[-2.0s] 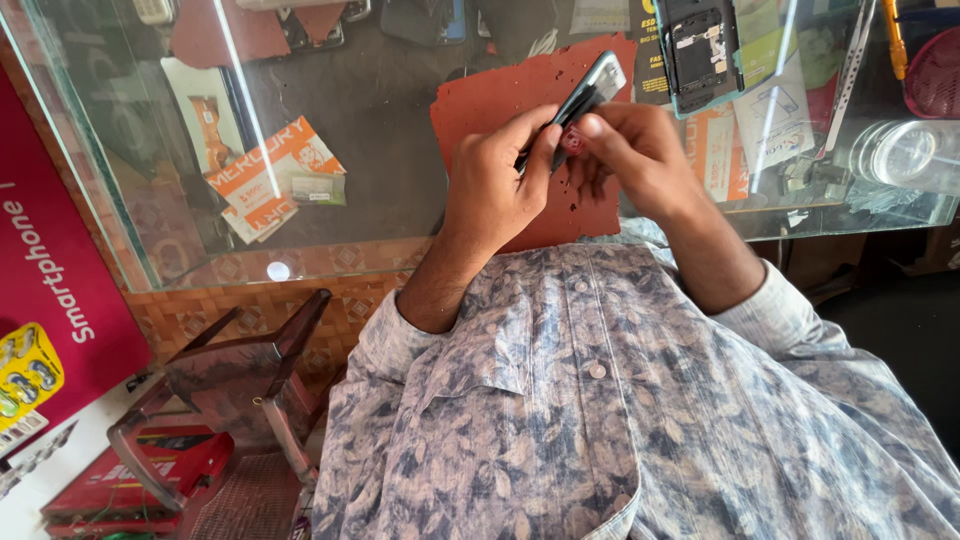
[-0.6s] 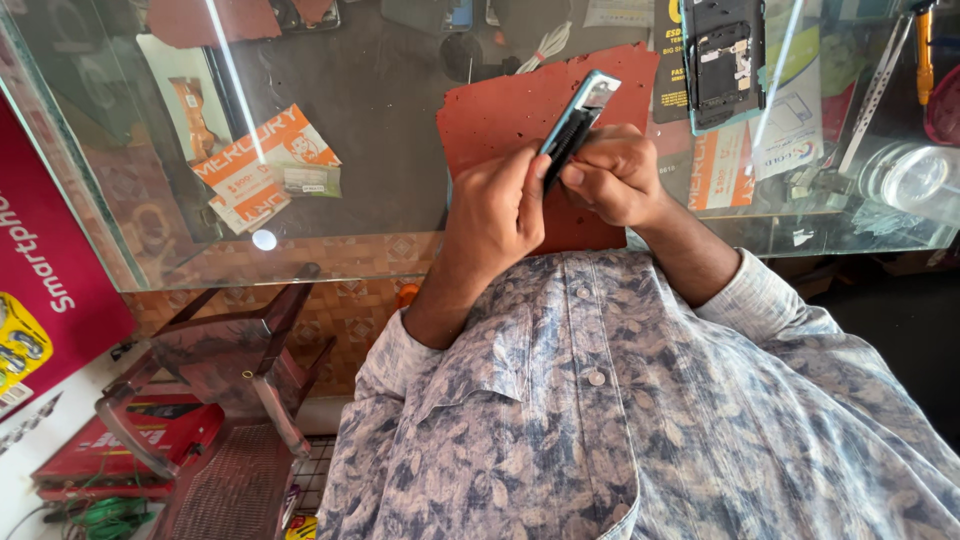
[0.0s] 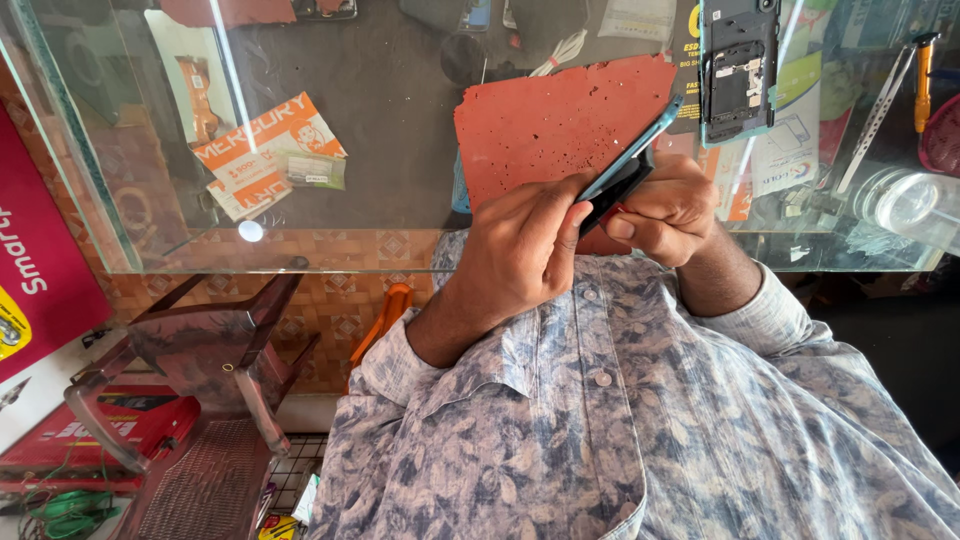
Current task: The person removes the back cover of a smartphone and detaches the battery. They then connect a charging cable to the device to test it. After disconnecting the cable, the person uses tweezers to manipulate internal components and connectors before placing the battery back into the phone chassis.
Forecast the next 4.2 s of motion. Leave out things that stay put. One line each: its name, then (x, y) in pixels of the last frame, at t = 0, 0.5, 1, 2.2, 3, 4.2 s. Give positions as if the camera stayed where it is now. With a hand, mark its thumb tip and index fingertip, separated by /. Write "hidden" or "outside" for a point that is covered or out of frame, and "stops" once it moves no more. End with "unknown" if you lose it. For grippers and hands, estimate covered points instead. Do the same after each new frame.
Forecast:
open smartphone chassis: (627, 158) (632, 174) (651, 178) (594, 178) (651, 239) (619, 188)
black phone battery with red tab: (618, 189) (623, 207) (631, 213) (653, 170) (697, 238) (667, 174)
left hand: (587, 205)/(586, 181) (584, 219)/(586, 194) (598, 225)/(597, 151) (528, 189)/(601, 199) (562, 205)/(636, 247) (648, 228)/(634, 116)
right hand: (615, 224)/(636, 229) (621, 253)/(623, 247) (631, 251)/(620, 253) (662, 158)/(645, 119) (713, 215)/(684, 192) (652, 183)/(672, 155)

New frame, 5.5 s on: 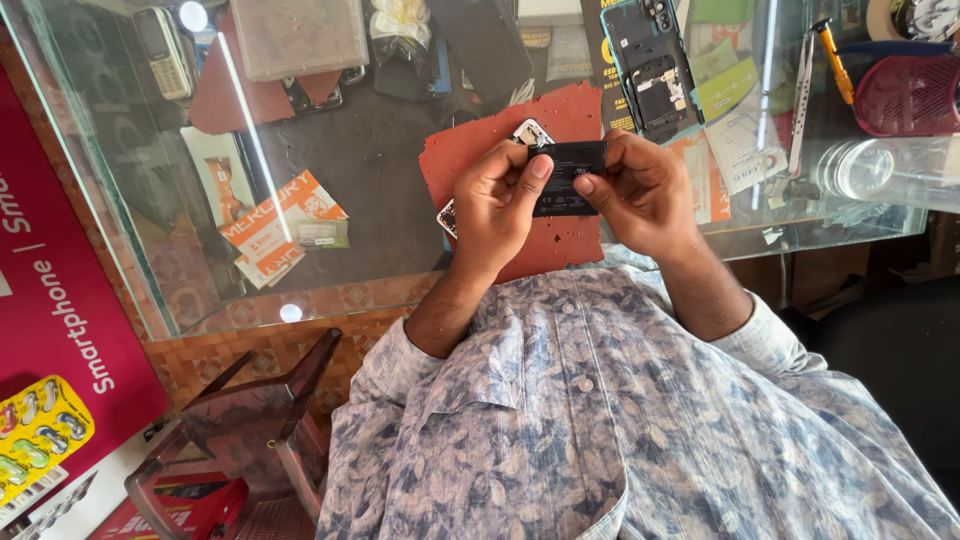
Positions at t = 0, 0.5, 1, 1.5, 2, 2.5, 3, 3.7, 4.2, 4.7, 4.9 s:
open smartphone chassis: (510, 150) (510, 150) (510, 150) (510, 150) (510, 150) (510, 150) (510, 150) (522, 170) (522, 182) (519, 179) (519, 174)
black phone battery with red tab: (567, 177) (572, 167) (590, 195) (594, 204) (572, 228) (574, 192) (582, 191) (619, 112) (524, 41) (509, 43) (508, 36)
left hand: (545, 161)/(543, 175) (560, 184)/(553, 133) (583, 211)/(577, 188) (581, 219)/(583, 192) (553, 192)/(560, 211) (564, 202)/(558, 186) (539, 187)/(559, 193) (562, 205)/(517, 136) (548, 205)/(522, 147) (523, 177)/(517, 145) (517, 175)/(515, 142)
right hand: (580, 180)/(607, 185) (589, 175)/(592, 164) (573, 201)/(579, 178) (604, 211)/(594, 185) (608, 185)/(583, 186) (584, 210)/(603, 200) (595, 184)/(609, 183) (634, 136)/(636, 108) (529, 86)/(527, 48) (495, 93)/(518, 6) (503, 73)/outside

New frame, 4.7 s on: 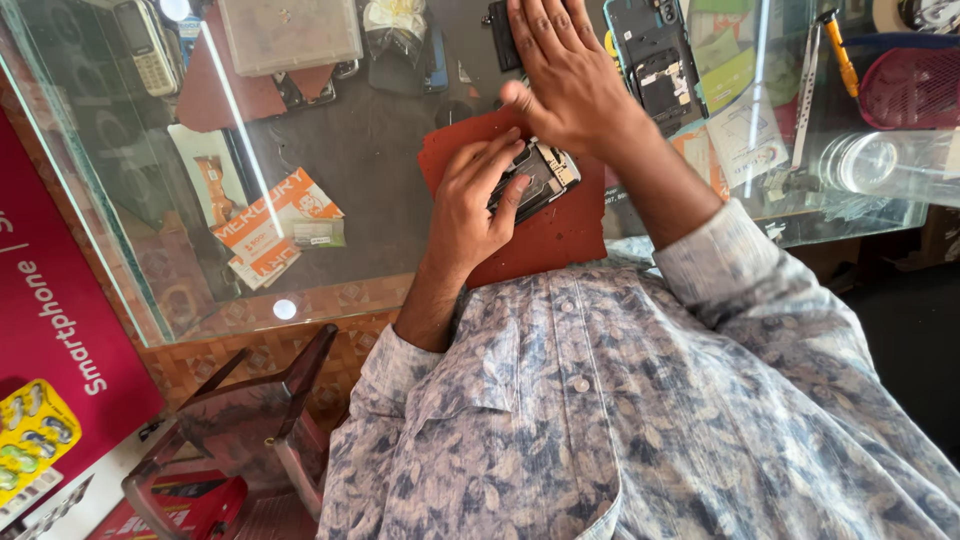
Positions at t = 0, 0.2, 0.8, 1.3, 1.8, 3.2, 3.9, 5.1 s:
open smartphone chassis: (525, 180) (525, 176) (526, 179) (534, 183) (533, 184) (511, 191) (519, 179) (541, 163)
black phone battery with red tab: (510, 36) (509, 29) (508, 32) (528, 35) (534, 28) (570, 23) (553, 42) (552, 64)
left hand: (525, 175)/(519, 142) (519, 173)/(517, 139) (531, 185)/(528, 148) (538, 182)/(535, 156) (532, 175)/(531, 153) (425, 185)/(441, 166) (498, 228)/(461, 161) (513, 217)/(484, 135)
right hand: (497, 89)/outside (506, 68)/outside (519, 68)/outside (529, 80)/(524, 63) (538, 74)/(539, 9) (623, 51)/(629, 17) (590, 65)/(580, 10) (842, 81)/(846, 64)

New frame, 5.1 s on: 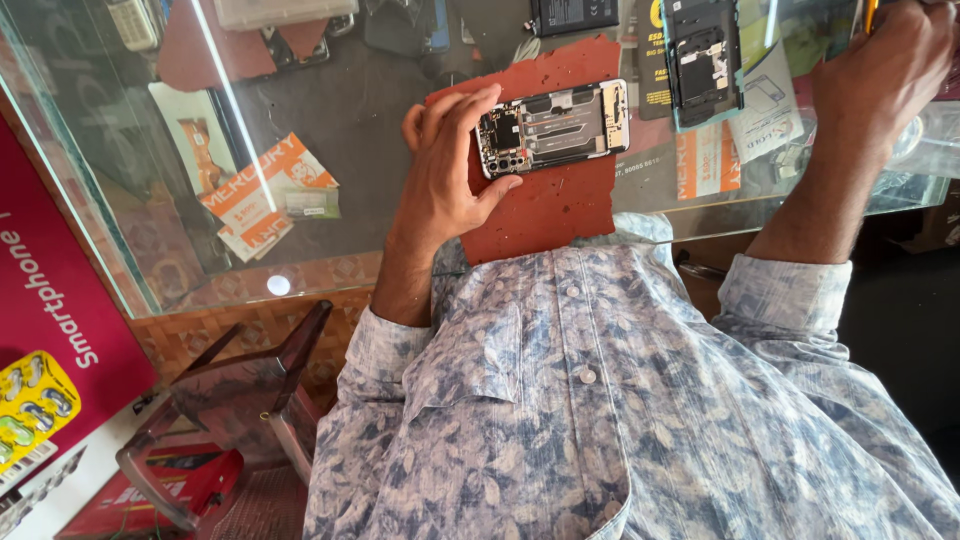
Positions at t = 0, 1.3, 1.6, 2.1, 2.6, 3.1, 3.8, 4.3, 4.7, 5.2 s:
open smartphone chassis: (552, 129) (521, 113) (514, 124) (524, 133) (527, 127) (529, 133) (527, 134) (525, 134) (524, 135) (532, 149)
orange precision screwdriver: (870, 15) (612, 139) (604, 150) (614, 157) (618, 160) (615, 161) (604, 153) (613, 161) (606, 168) (668, 147)
left hand: (520, 187)/(492, 95) (482, 136)/(436, 59) (481, 144)/(423, 58) (472, 175)/(431, 69) (518, 160)/(422, 83) (537, 168)/(420, 84) (540, 164)/(422, 83) (518, 155)/(421, 77) (514, 153)/(420, 65) (524, 164)/(483, 80)
right hand: (870, 50)/(877, 31) (583, 156)/(588, 148) (585, 172)/(590, 161) (595, 180)/(601, 164) (595, 181)/(609, 161) (598, 179)/(607, 163) (592, 168)/(596, 164) (590, 183)/(599, 166) (582, 189)/(593, 170) (604, 150)/(660, 105)

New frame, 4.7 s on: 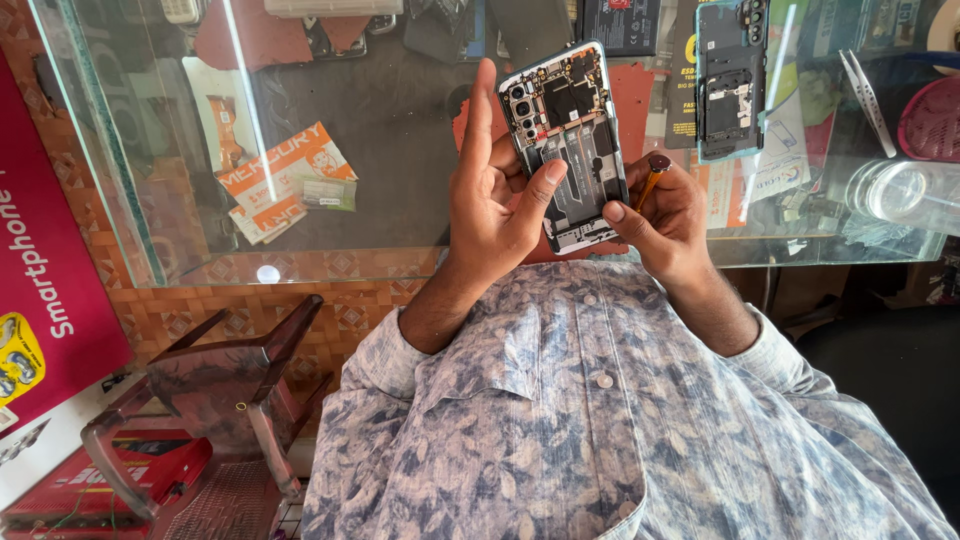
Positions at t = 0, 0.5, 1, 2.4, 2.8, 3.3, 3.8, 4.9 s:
open smartphone chassis: (564, 147) (571, 161) (583, 174) (587, 181) (583, 171) (585, 174) (553, 174) (514, 185)
orange precision screwdriver: (648, 186) (713, 168) (619, 178) (618, 183) (615, 173) (614, 177) (713, 137) (825, 98)
left hand: (557, 162)/(478, 68) (561, 175)/(531, 89) (583, 197)/(556, 104) (579, 199)/(561, 103) (597, 207)/(560, 99) (578, 191)/(553, 102) (542, 153)/(538, 117) (490, 201)/(481, 145)
right hand: (611, 206)/(623, 189) (640, 170)/(701, 133) (608, 172)/(645, 114) (619, 171)/(603, 137) (610, 171)/(594, 137) (604, 170)/(597, 149) (691, 119)/(702, 122) (630, 50)/outside

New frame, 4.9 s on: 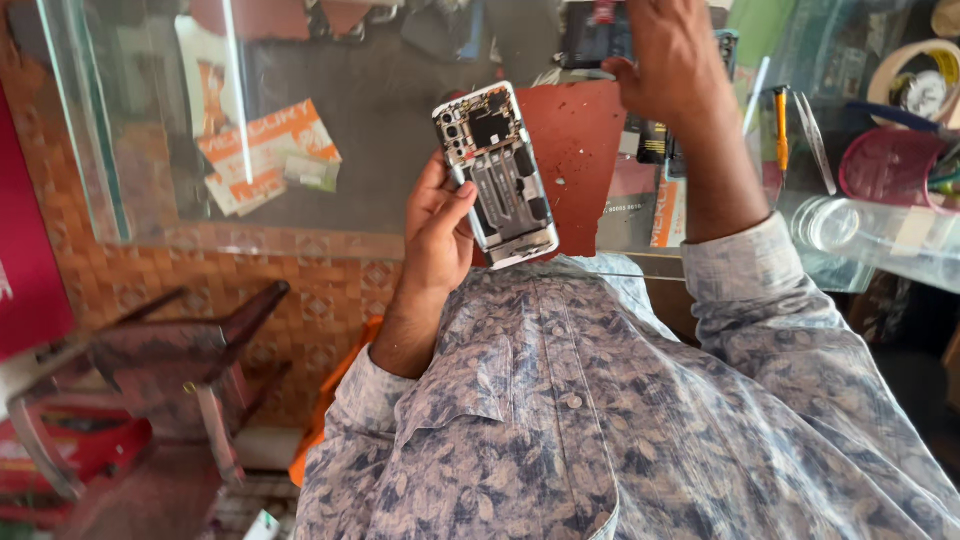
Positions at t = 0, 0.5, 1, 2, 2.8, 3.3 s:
open smartphone chassis: (495, 175) (448, 189) (278, 303) outside outside outside
black phone battery with red tab: (600, 35) (492, 208) (306, 329) outside outside outside
left hand: (470, 187)/(467, 135) (455, 235)/(427, 176) (286, 337)/(238, 284) outside outside outside
right hand: (613, 67)/(626, 6) (531, 212)/(526, 172) (336, 335)/(328, 314) outside outside outside

